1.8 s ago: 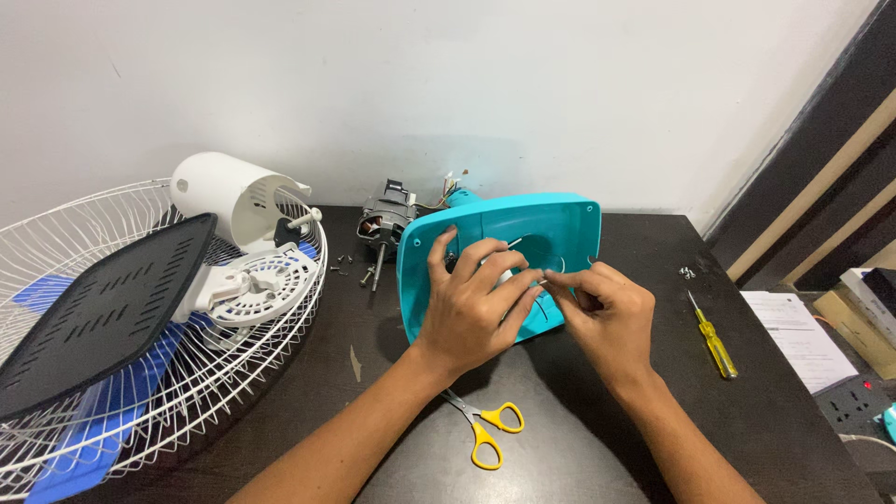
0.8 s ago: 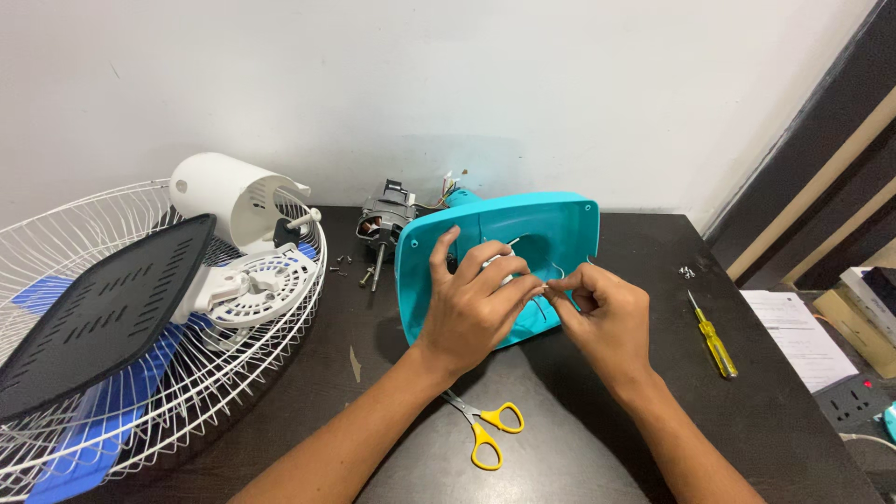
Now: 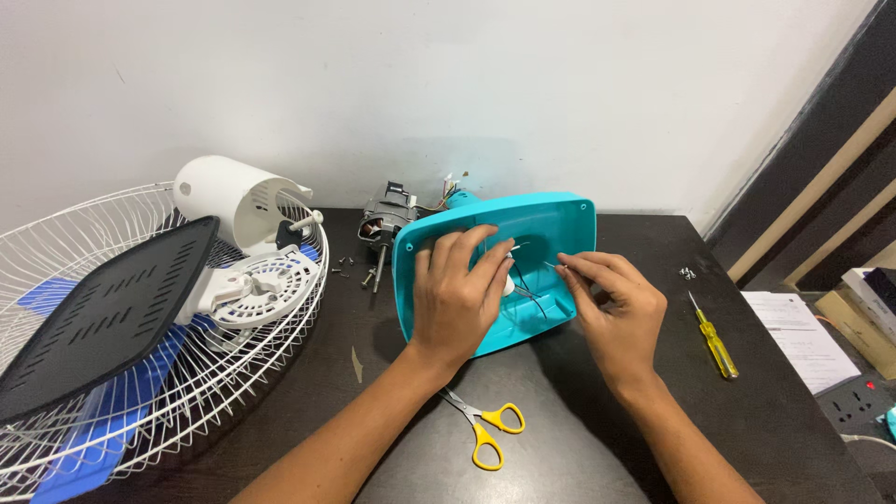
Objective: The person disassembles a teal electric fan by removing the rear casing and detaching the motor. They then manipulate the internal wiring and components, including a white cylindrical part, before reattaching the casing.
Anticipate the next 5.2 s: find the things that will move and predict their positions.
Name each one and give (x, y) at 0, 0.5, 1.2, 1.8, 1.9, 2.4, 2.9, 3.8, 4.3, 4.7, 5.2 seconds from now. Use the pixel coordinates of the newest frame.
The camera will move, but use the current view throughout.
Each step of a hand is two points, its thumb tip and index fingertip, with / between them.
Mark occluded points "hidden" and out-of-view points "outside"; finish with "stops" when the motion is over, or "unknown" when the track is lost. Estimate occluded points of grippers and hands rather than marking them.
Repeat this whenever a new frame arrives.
white cylindrical capacitor: (505, 283) hidden hidden hidden hidden hidden hidden (509, 257) stops
thin fan wires: (549, 266) (528, 276) (534, 270) (534, 286) (535, 288) (531, 281) (536, 277) (534, 279) (535, 275) (536, 278) (534, 283)
left hand: (509, 266)/(506, 242) (521, 269)/(523, 252) (530, 273)/(526, 261) (529, 271)/(526, 265) (528, 273)/(525, 265) (526, 274)/(524, 265) (529, 277)/(524, 267) (527, 276)/(526, 265) (532, 288)/(527, 272) (528, 280)/(527, 272) (526, 280)/(527, 269)
right hand: (561, 270)/(562, 253) (534, 277)/(536, 268) (534, 275)/(535, 265) (554, 266)/(567, 259) (548, 269)/(553, 257) (552, 269)/(538, 259) (544, 276)/(547, 267) (547, 279)/(541, 262) (542, 277)/(546, 273) (545, 272)/(547, 284) (543, 285)/(548, 260)

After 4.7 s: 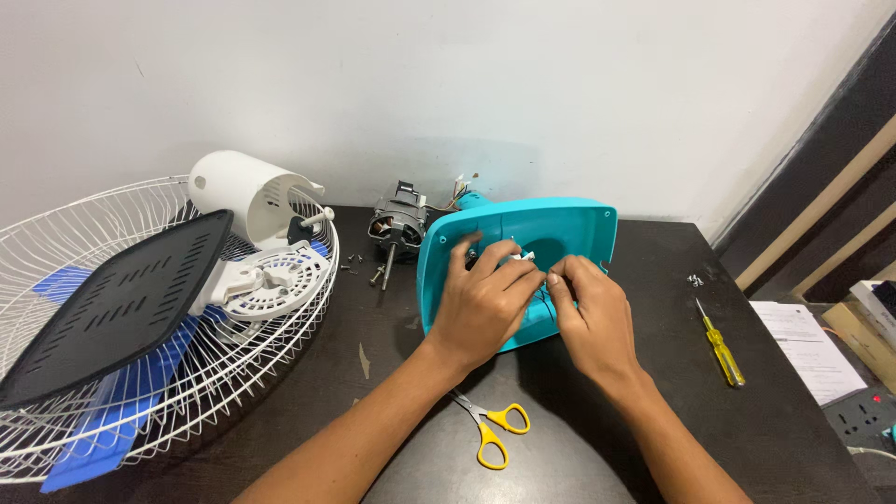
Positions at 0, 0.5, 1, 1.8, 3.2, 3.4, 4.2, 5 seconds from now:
white cylindrical capacitor: (521, 259) (519, 258) (518, 258) (523, 283) (513, 280) stops
thin fan wires: (545, 283) (543, 287) (543, 283) (549, 279) (560, 251) (557, 256) (545, 270) (535, 271)
left hand: (536, 285)/(536, 276) (534, 284)/(536, 274) (537, 284)/(537, 274) (515, 283)/(538, 255) (506, 254)/(505, 233) (507, 255)/(507, 235) (503, 257)/(507, 239) (503, 262)/(509, 242)
right hand: (554, 276)/(555, 289) (552, 290)/(558, 265) (549, 283)/(555, 279) (579, 286)/(576, 282) (609, 262)/(614, 256) (593, 271)/(594, 259) (571, 276)/(574, 266) (536, 285)/(543, 278)

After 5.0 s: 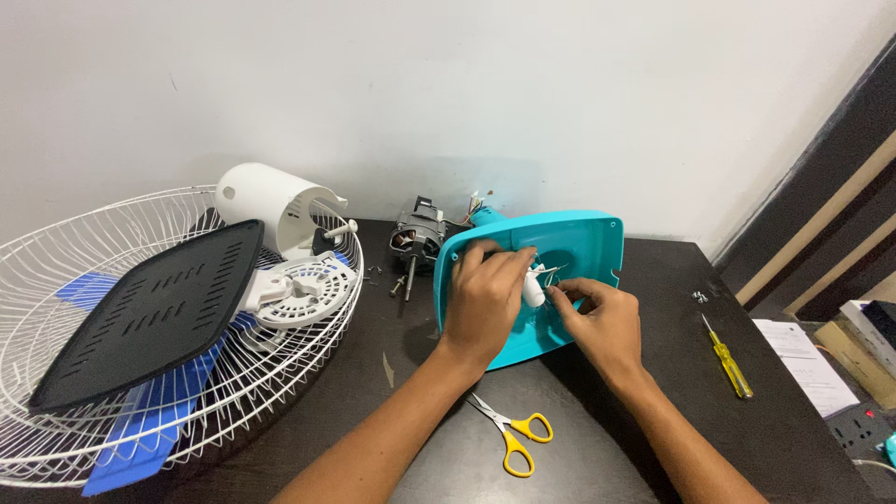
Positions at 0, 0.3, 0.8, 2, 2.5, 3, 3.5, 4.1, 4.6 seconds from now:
thin fan wires: (550, 280) (550, 281) (550, 278) (565, 265) (561, 269) (555, 270) (546, 266) stops
right hand: (552, 293)/(557, 287) (552, 295)/(558, 288) (555, 283)/(559, 278) (591, 256)/(583, 251) (582, 260)/(591, 247) (569, 267)/(573, 260) (555, 262)/(556, 250) (547, 270)/(548, 259) (547, 265)/(568, 256)

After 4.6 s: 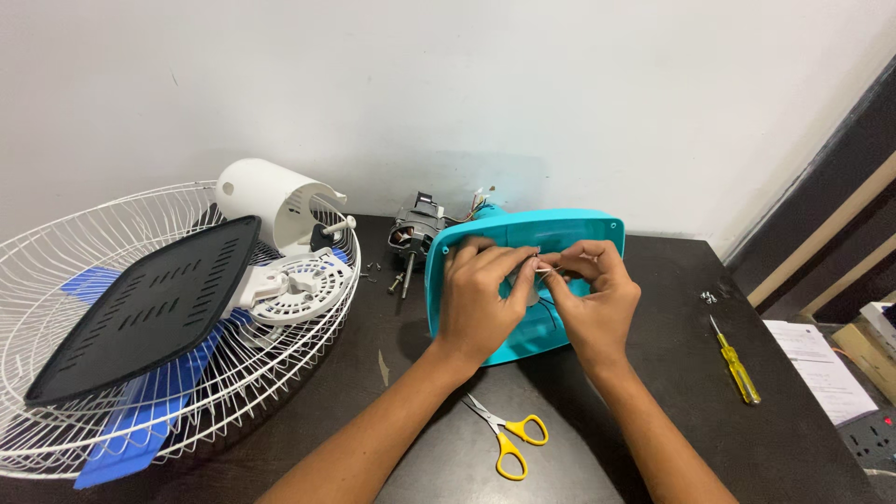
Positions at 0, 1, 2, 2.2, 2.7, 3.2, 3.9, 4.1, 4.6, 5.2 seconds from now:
thin fan wires: (542, 267) (541, 268) (545, 274) (547, 274) (547, 288) (549, 278) stops
right hand: (543, 265)/(566, 255) (544, 268)/(558, 229) (554, 266)/(558, 254) (555, 273)/(559, 265) (575, 268)/(565, 246) (560, 272)/(555, 263) (555, 279)/(560, 269) (554, 272)/(559, 271) (573, 273)/(570, 254) (559, 270)/(568, 266)

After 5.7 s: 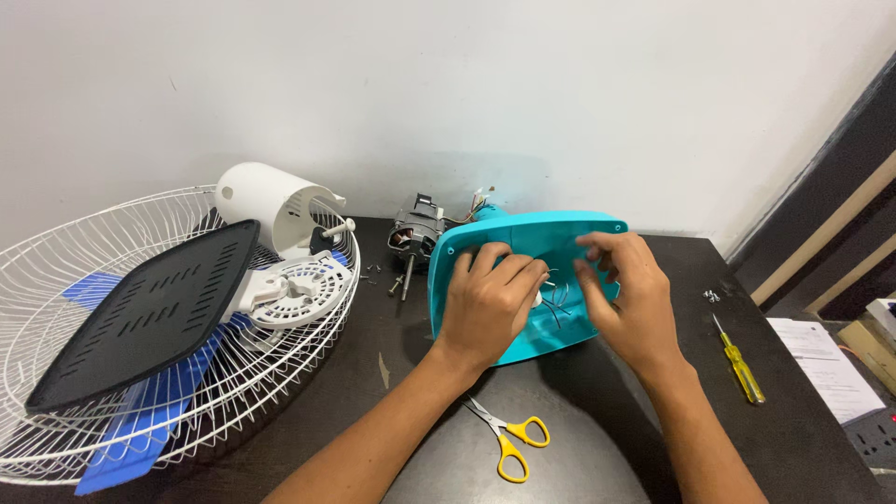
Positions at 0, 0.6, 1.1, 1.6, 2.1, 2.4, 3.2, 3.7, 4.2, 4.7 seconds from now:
left hand: (544, 281)/(542, 265) (544, 281)/(542, 264) (530, 279)/(545, 250) (529, 278)/(531, 246) (547, 297)/(544, 263) (532, 293)/(543, 258) (495, 304)/(520, 243) (493, 304)/(521, 251) (550, 327)/(543, 261) (535, 311)/(542, 257)
right hand: (577, 263)/(580, 246) (558, 275)/(560, 270) (602, 256)/(612, 263) (426, 401)/(429, 326) outside outside (519, 376)/(555, 385) (548, 325)/(556, 298) (560, 320)/(570, 314) (562, 323)/(568, 319)

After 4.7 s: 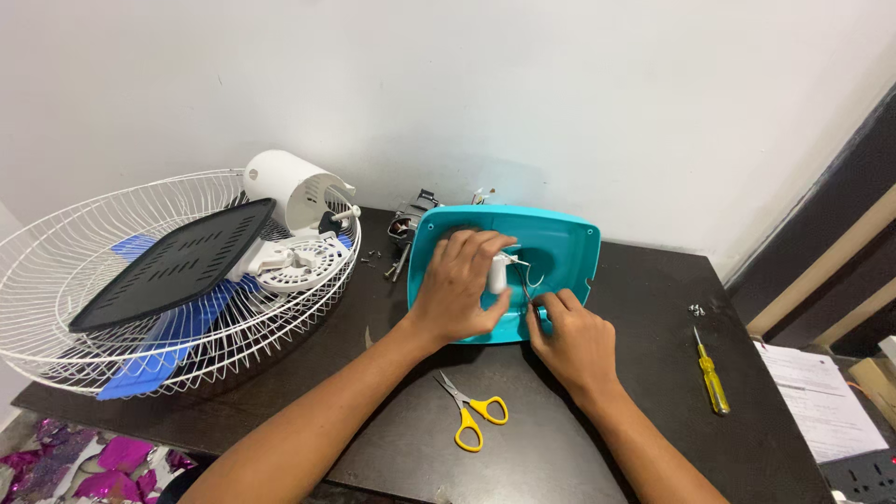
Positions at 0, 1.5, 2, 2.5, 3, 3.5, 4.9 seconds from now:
white cylindrical capacitor: (497, 274) (503, 250) (521, 260) (513, 259) (494, 251) (488, 260) (490, 280)
thin fan wires: (531, 287) (525, 292) (521, 293) (524, 288) (490, 280) (493, 293) (513, 279)
left hand: (503, 291)/(508, 240) (495, 264)/(500, 233) (508, 273)/(520, 248) (492, 282)/(511, 247) (472, 278)/(478, 254) (467, 287)/(472, 268) (432, 270)/(404, 227)
right hand: (532, 308)/(538, 305) (525, 309)/(531, 312) (521, 310)/(522, 313) (501, 311)/(501, 297) (480, 289)/(476, 292) (496, 297)/(494, 291) (487, 305)/(487, 289)

